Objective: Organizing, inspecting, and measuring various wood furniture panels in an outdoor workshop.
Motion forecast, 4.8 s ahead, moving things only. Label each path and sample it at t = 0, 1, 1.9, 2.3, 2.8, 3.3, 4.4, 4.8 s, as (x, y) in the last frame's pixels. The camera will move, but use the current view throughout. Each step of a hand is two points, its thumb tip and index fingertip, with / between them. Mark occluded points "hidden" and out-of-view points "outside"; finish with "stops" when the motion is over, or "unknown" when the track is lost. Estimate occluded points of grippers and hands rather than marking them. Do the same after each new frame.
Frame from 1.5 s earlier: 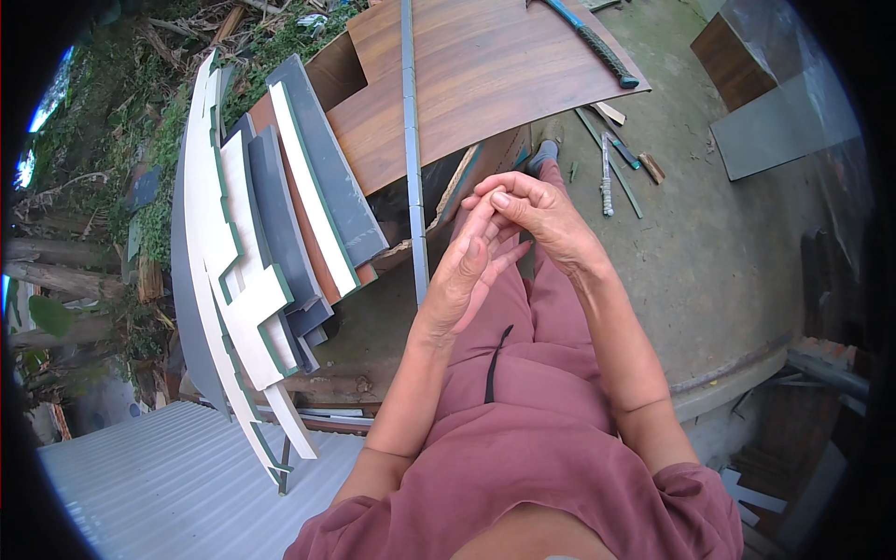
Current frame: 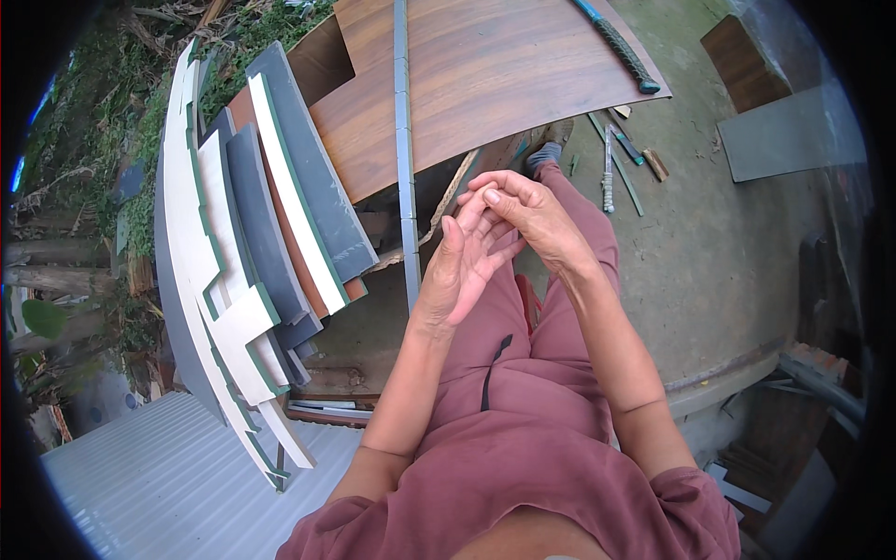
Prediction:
left hand: (441, 213)/(501, 184) (413, 268)/(503, 209) unknown
right hand: (490, 186)/(473, 188) (498, 215)/(477, 220) (493, 211)/(472, 209) (542, 216)/(525, 177) (495, 307)/(494, 238) (526, 284)/(519, 214) (593, 257)/(568, 252) (592, 260)/(569, 257)

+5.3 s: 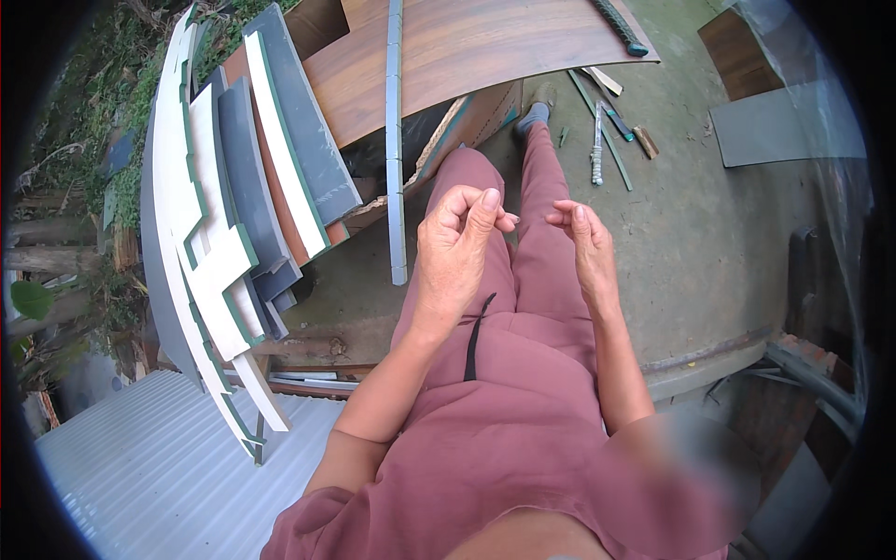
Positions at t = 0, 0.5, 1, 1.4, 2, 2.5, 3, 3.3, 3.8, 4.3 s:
left hand: (483, 188)/(497, 207) (351, 89)/(363, 107) (374, 86)/(378, 109) (344, 111)/(343, 131) (311, 195)/(327, 197) (243, 277)/(295, 227) (342, 54)/(346, 62) (457, 10)/outside (469, 26)/(443, 7) (468, 19)/(436, 2)
right hand: (578, 206)/(554, 206) (568, 210)/(550, 210) (572, 216)/(559, 216) (560, 226)/(548, 225) (562, 188)/(555, 181) (600, 197)/(591, 192) (612, 237)/(603, 235) (585, 261)/(579, 265) (584, 210)/(588, 212) (583, 173)/(596, 172)

